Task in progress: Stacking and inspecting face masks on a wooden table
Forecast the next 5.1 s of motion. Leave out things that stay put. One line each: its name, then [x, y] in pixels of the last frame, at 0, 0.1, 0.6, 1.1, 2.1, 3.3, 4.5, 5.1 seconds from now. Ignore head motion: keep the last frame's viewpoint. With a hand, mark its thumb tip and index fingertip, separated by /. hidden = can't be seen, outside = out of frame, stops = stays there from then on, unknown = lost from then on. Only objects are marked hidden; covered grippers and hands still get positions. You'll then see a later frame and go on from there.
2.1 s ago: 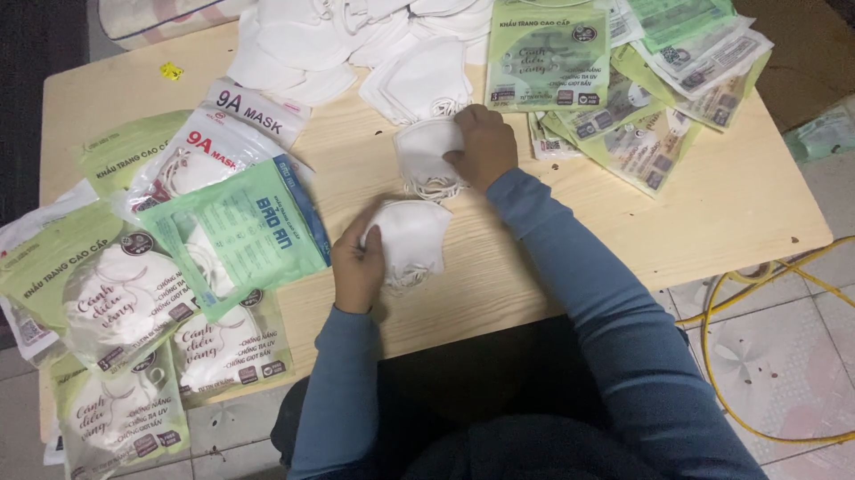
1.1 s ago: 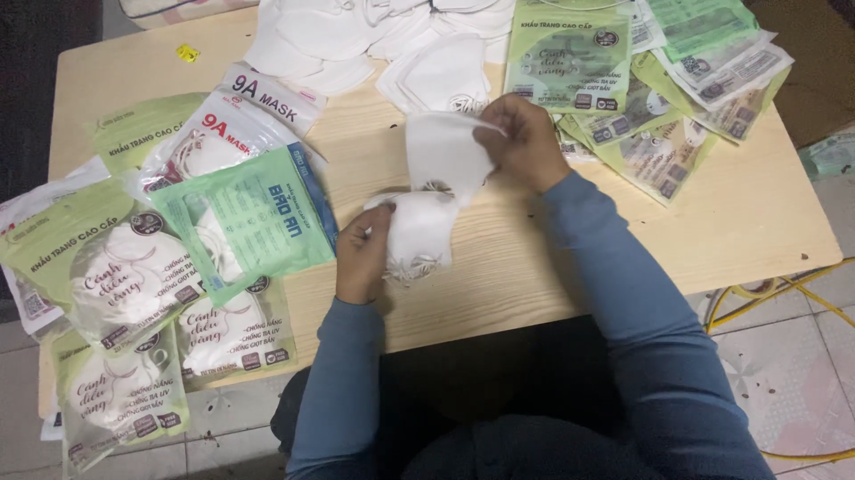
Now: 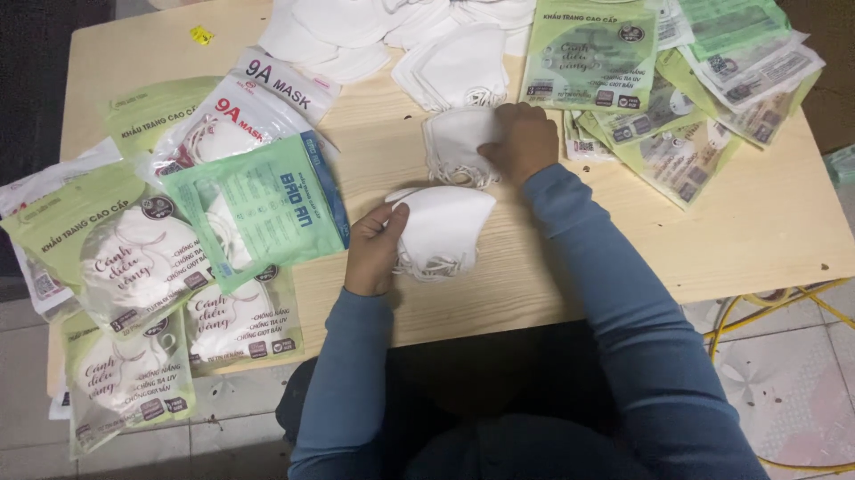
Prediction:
white folded face mask: [460, 143] [460, 143] [473, 159] [442, 226] [441, 226] hidden hidden hidden
white folded face mask: hidden hidden hidden [473, 139] [463, 141] [445, 223] stops
right hand: [483, 149]/[498, 116] [484, 149]/[495, 116] [492, 145]/[503, 133] [453, 206]/[458, 195] [486, 148]/[500, 120] [465, 190]/[469, 178] [464, 193]/[460, 182] [487, 141]/[494, 112]

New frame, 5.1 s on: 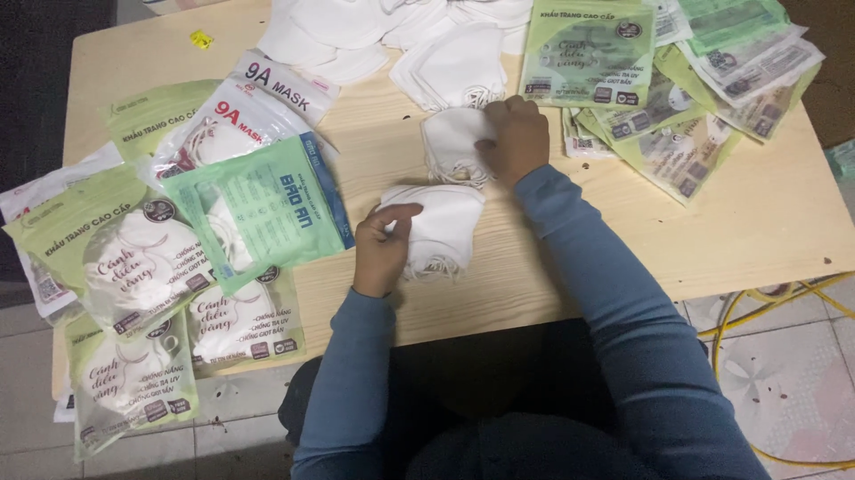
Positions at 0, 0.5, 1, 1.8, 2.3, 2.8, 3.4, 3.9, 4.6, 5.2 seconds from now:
stack of white face masks: [436, 231] [431, 228] [432, 227] [431, 226] [423, 230] [436, 227] [425, 237] [435, 236] [429, 227] [418, 226]
white folded face mask: [457, 141] [467, 133] [436, 219] [435, 220] [424, 225] hidden hidden hidden hidden hidden
white folded face mask: hidden hidden [471, 136] [455, 145] [480, 151] [448, 212] [458, 193] [443, 226] [431, 218] [415, 217]
white folded face mask: hidden hidden hidden hidden hidden [458, 139] [458, 139] [458, 139] [458, 139] [477, 156]
left hand: [405, 215]/[421, 207] [401, 218]/[411, 205] [397, 205]/[402, 207] [399, 205]/[405, 205] [386, 206]/[395, 206] [384, 197]/[402, 203] [386, 206]/[396, 217] [398, 216]/[407, 210] [383, 202]/[392, 195] [366, 202]/[373, 187]
right hand: [483, 141]/[489, 112] [491, 127]/[504, 114] [451, 192]/[456, 172] [481, 135]/[480, 129] [523, 128]/[521, 117] [480, 179]/[477, 170] [494, 151]/[491, 142] [470, 194]/[468, 187] [478, 150]/[487, 115] [510, 129]/[520, 126]

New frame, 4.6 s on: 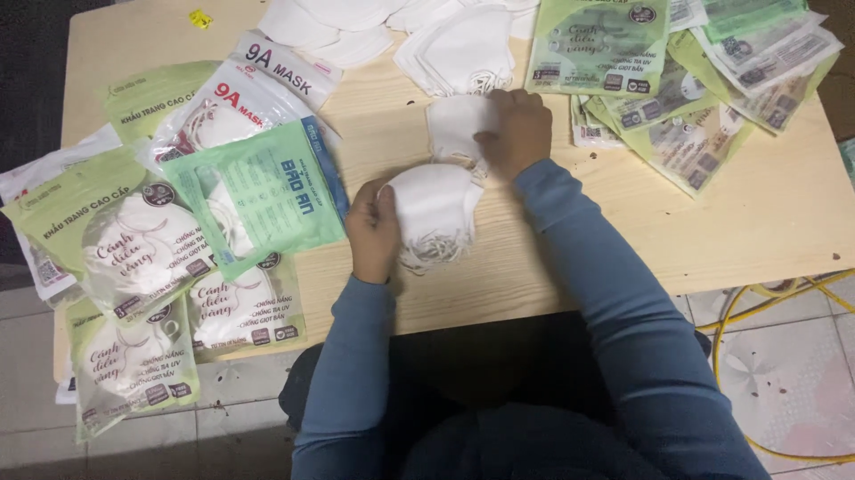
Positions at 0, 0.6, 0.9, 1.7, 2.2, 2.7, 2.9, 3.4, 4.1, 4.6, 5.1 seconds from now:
white folded face mask: [458, 127] [483, 140] [445, 190] [444, 182] [437, 199] [429, 196] [433, 199] [436, 206] [437, 206] [437, 208] [428, 214]
white folded face mask: hidden hidden [460, 121] [460, 121] [460, 121] [460, 121] [460, 121] [460, 121] [464, 125] [466, 132] [497, 146]
left hand: [385, 187]/[394, 180] [367, 186]/[375, 171] [376, 178]/[383, 166] [379, 188]/[393, 183] [380, 180]/[396, 169] [382, 177]/[393, 166] [389, 180]/[400, 171] [388, 186]/[398, 179] [394, 188]/[404, 182] stops
right hand: [482, 135]/[492, 98] [517, 112]/[528, 110] [477, 150]/[484, 141] [480, 140]/[481, 131] [472, 157]/[472, 151] [479, 124]/[486, 120] [472, 138]/[487, 96] [492, 117]/[492, 113] [477, 140]/[488, 92] [480, 123]/[481, 106] [512, 114]/[518, 104]

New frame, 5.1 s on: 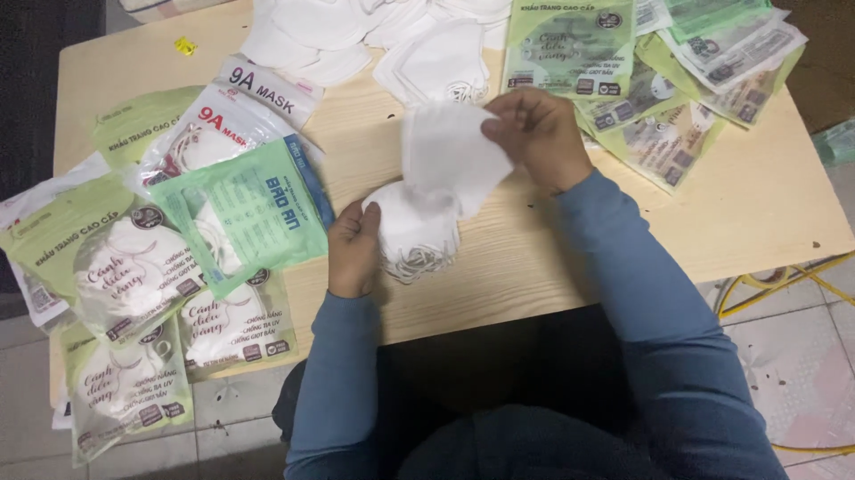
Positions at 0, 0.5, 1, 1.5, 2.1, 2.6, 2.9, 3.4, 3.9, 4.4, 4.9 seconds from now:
stack of white face masks: [413, 232] [414, 229] [411, 236] [421, 241] [417, 236] [433, 127] [440, 121] stops
white folded face mask: [453, 156] [419, 215] [435, 192] [422, 238] [334, 196] [364, 210] [363, 215] [322, 214] hidden hidden hidden
white folded face mask: hidden hidden hidden hidden hidden hidden [443, 122] [431, 191] [415, 222] [405, 219] [400, 215]
left hand: [374, 205]/[385, 197] [365, 197]/[378, 192] [379, 208]/[366, 180] [380, 207]/[387, 207] [292, 209]/[280, 193] [338, 202]/[345, 194] [345, 203]/[351, 187] [339, 197]/[352, 185] [371, 207]/[387, 205] [367, 203]/[381, 192] [364, 199]/[372, 191]
right hand: [482, 124]/[487, 114] [440, 186]/[442, 172] [461, 156]/[458, 149] [421, 195]/[421, 190] [407, 228]/[406, 188] [454, 124]/[455, 78] [459, 124]/[462, 101] [431, 168]/[432, 161] [409, 205]/[416, 202] [467, 140]/[477, 98] [467, 115]/[476, 97]

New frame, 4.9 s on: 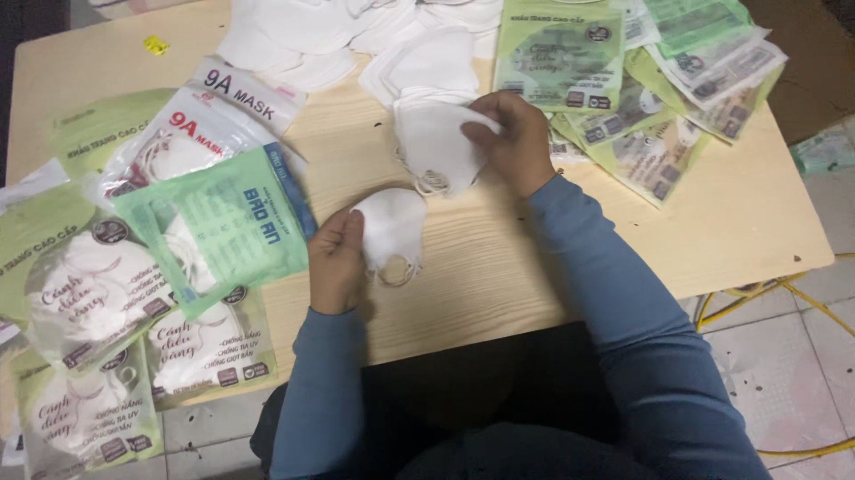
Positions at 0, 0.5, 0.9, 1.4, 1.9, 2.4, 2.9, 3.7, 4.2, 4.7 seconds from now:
white folded face mask: [444, 144] [408, 218] [403, 224] [410, 201] [405, 227] [407, 230] [391, 224] hidden hidden hidden
white folded face mask: hidden hidden hidden hidden [440, 132] [440, 132] [443, 139] [393, 219] stops
right hand: [462, 125]/[472, 107] [429, 178]/[431, 160] [426, 186]/[428, 171] [436, 164]/[435, 151] [419, 197]/[420, 184] [465, 149]/[471, 112] [473, 118]/[481, 113] [423, 172]/[425, 167] [469, 142]/[484, 107] [479, 118]/[490, 120]

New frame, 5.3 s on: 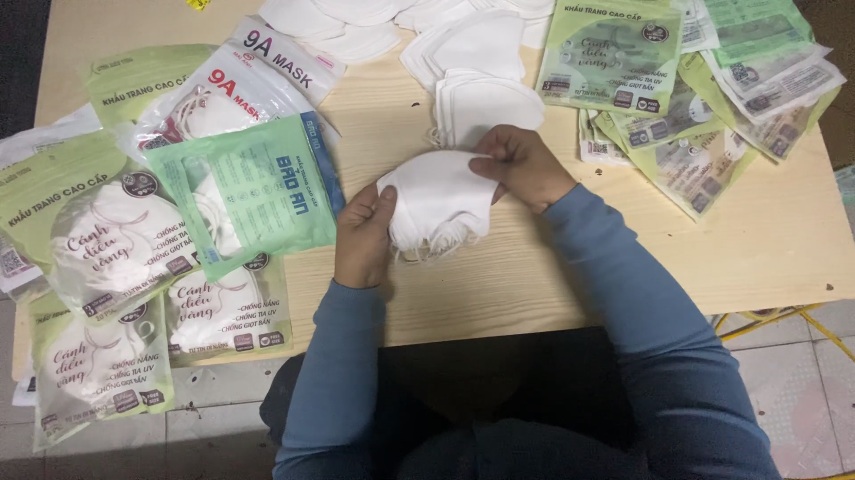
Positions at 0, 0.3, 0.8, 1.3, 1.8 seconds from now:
white folded face mask: [441, 193] [435, 202] [437, 203] [423, 199] hidden
white folded face mask: [493, 108] [493, 108] [493, 108] [488, 115] [434, 200]
right hand: [471, 163]/[477, 154] [468, 159]/[470, 155] [506, 138]/[532, 87] [510, 115]/[529, 107] [444, 193]/[451, 174]

